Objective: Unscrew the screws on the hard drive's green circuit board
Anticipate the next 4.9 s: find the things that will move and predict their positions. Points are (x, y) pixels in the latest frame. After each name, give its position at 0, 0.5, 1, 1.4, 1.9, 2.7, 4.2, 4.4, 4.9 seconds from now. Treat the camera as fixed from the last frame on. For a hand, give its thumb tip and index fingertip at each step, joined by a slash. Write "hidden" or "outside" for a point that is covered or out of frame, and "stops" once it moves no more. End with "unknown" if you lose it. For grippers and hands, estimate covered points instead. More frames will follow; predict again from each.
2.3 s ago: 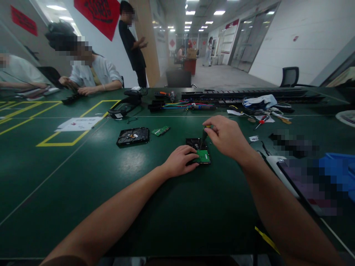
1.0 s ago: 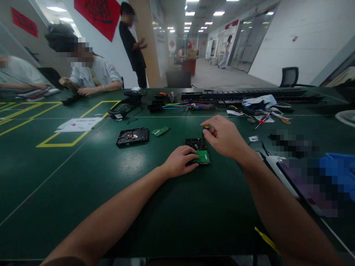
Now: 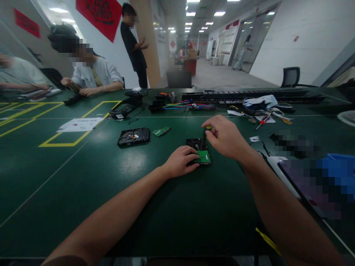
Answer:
left hand: (198, 165)/(200, 158) (198, 165)/(200, 158) (198, 165)/(200, 158) (198, 165)/(200, 158) (198, 165)/(200, 158) (198, 165)/(200, 158) (198, 166)/(201, 157) (198, 163)/(201, 155) (187, 149)/(193, 148)

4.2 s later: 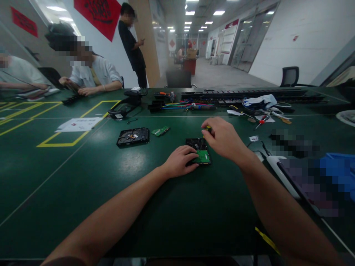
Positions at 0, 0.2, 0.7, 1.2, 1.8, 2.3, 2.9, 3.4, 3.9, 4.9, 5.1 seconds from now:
left hand: (198, 165)/(200, 157) (198, 163)/(201, 155) (186, 149)/(193, 148) (192, 150)/(185, 154) (197, 160)/(197, 155) (199, 165)/(200, 157) stops

